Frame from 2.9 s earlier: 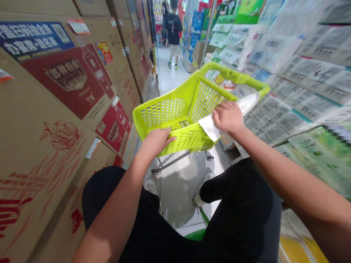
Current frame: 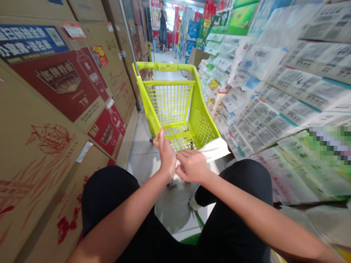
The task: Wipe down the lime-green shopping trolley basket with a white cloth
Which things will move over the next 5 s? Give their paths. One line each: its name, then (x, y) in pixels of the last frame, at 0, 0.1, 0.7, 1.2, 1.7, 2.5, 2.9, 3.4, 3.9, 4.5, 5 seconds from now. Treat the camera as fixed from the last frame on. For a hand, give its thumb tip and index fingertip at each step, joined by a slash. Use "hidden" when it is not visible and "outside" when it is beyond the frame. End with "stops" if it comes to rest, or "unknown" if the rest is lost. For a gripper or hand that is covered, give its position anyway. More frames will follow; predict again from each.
white cloth: (206, 155) (205, 153) (224, 142) (228, 137) (215, 127) (190, 131) (218, 136) (188, 131) (201, 133) (184, 134) (187, 133)
left hand: (165, 141)/(164, 128) (168, 142)/(167, 128) (174, 135)/(175, 124) (171, 131)/(171, 114) (169, 128)/(166, 119) (169, 123)/(172, 118) (171, 126)/(168, 117) (175, 129)/(170, 114) (182, 136)/(181, 118) (173, 129)/(168, 113) (173, 127)/(169, 118)
right hand: (177, 165)/(180, 164) (179, 165)/(180, 162) (207, 157)/(208, 149) (231, 149)/(235, 154) (207, 109)/(206, 117) (175, 117)/(179, 124) (225, 127)/(224, 132) (183, 130)/(186, 128) (181, 135)/(189, 119) (181, 118)/(182, 130) (184, 124)/(193, 137)

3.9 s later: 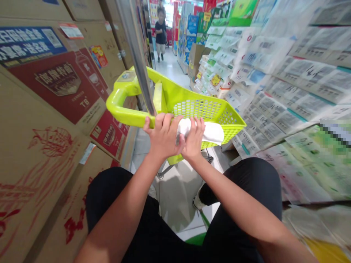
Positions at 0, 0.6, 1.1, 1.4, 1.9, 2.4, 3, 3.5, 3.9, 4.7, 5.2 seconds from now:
lime-green shopping trolley: (181, 113) (175, 113) (179, 116) (179, 117) (178, 117) (179, 114) (174, 115) (173, 113) (173, 114) (174, 111) (178, 112)
white cloth: (203, 131) (186, 132) (188, 132) (199, 134) (208, 135) (184, 128) (197, 141) (179, 147) (180, 142) (186, 152) (192, 156)
left hand: (184, 135)/(182, 117) (173, 128)/(168, 112) (173, 126)/(169, 117) (178, 128)/(173, 117) (171, 126)/(168, 114) (170, 122)/(170, 112) (143, 106)/(136, 96) (167, 128)/(159, 115) (162, 128)/(158, 118) (160, 135)/(159, 119) (167, 138)/(165, 121)
right hand: (182, 134)/(190, 117) (181, 116)/(183, 128) (186, 122)/(196, 135) (193, 130)/(198, 131) (210, 127)/(212, 133) (176, 130)/(177, 119) (202, 142)/(206, 139) (197, 149)/(198, 150) (210, 132)/(211, 134) (156, 155)/(164, 150) (163, 155)/(171, 151)

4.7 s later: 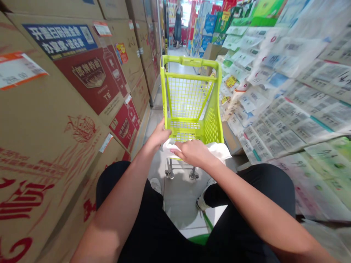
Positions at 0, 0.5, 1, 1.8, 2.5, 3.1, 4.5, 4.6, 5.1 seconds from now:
lime-green shopping trolley: (191, 110) (195, 111) (200, 113) (209, 113) (208, 113) (208, 112) (207, 113) (208, 116) (210, 115)
white cloth: (200, 151) (206, 156) (208, 159) (213, 162) (204, 163) (201, 162) (194, 165) (189, 156) (193, 151)
left hand: (175, 132)/(174, 117) (182, 135)/(181, 119) (179, 136)/(177, 117) (185, 130)/(183, 120) (185, 133)/(186, 121) (184, 132)/(185, 119) (175, 126)/(176, 114) (173, 121)/(172, 112) (186, 141)/(182, 144)
right hand: (171, 151)/(178, 147) (178, 151)/(184, 149) (182, 157)/(189, 155) (184, 157)/(189, 155) (178, 156)/(184, 153) (180, 156)/(185, 152) (190, 164)/(192, 155) (205, 157)/(206, 144) (211, 142)/(212, 145)

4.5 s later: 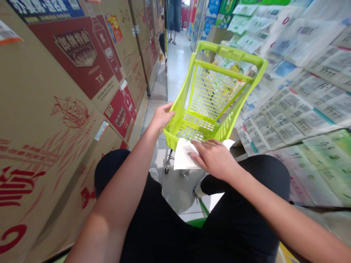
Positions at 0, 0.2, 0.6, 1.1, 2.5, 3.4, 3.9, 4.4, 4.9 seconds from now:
white cloth: (195, 154) (190, 145) (194, 140) (229, 124) (230, 116) (190, 131) (243, 111) (243, 113) (242, 115)
left hand: (175, 114)/(176, 101) (173, 109)/(173, 99) (187, 129)/(183, 132) (208, 146)/(200, 136) (162, 120)/(169, 115) (162, 120)/(168, 116) unknown
right hand: (191, 153)/(193, 145) (207, 146)/(208, 133) (213, 130)/(213, 134) (245, 96)/(254, 91) (207, 113)/(212, 119) (179, 131)/(180, 126) (214, 122)/(218, 108) (219, 115)/(220, 114) (229, 107)/(228, 113)

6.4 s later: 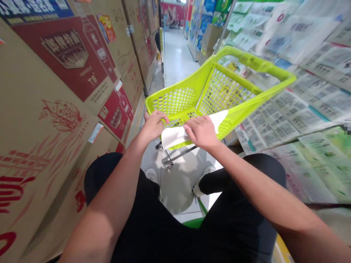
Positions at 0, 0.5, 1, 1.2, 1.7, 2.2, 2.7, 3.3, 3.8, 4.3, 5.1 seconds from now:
lime-green shopping trolley: (208, 102) (211, 103) (210, 101) (211, 103) (214, 101) (206, 97) (191, 97) (177, 98) (174, 101) stops
white cloth: (189, 131) (196, 131) (224, 120) (212, 134) (230, 122) (225, 125) (230, 124) (233, 130) (213, 129) (213, 130) (209, 128)
left hand: (160, 123)/(168, 124) (166, 124)/(172, 127) (177, 126)/(174, 127) (175, 121)/(168, 117) (191, 142)/(187, 132) (195, 137)/(192, 133) (190, 131)/(193, 117) (198, 129)/(189, 116) (194, 126)/(201, 119) (197, 129)/(198, 118) (188, 125)/(191, 119)
right hand: (185, 127)/(188, 129) (196, 125)/(195, 128) (211, 118)/(213, 121) (201, 135)/(207, 139) (227, 131)/(224, 131) (209, 138)/(212, 138) (220, 137)/(224, 140) (225, 134)/(221, 138) (222, 126)/(214, 118) (228, 134)/(221, 127) (222, 124)/(215, 122)

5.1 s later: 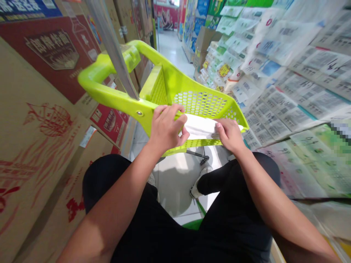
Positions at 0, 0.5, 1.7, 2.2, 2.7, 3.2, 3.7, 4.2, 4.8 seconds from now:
lime-green shopping trolley: (170, 104) (170, 101) (174, 102) (178, 100) (179, 101) (176, 101) (176, 100) (170, 100) (171, 101)
white cloth: (205, 128) (205, 128) (215, 130) (205, 127) (207, 124) (199, 123) (201, 123) (203, 123) (209, 125)
left hand: (183, 126)/(187, 119) (179, 117)/(181, 105) (187, 120)/(187, 110) (191, 120)/(189, 110) (189, 120)/(192, 110) (189, 120)/(191, 108) (194, 123)/(193, 106) (195, 122)/(189, 100) (192, 126)/(188, 109)
right hand: (218, 124)/(210, 123) (206, 117)/(210, 127) (214, 115)/(216, 127) (205, 111)/(210, 123) (213, 112)/(215, 119) (201, 113)/(201, 119) (203, 112)/(203, 119) (206, 112)/(208, 119) (211, 110)/(217, 121)

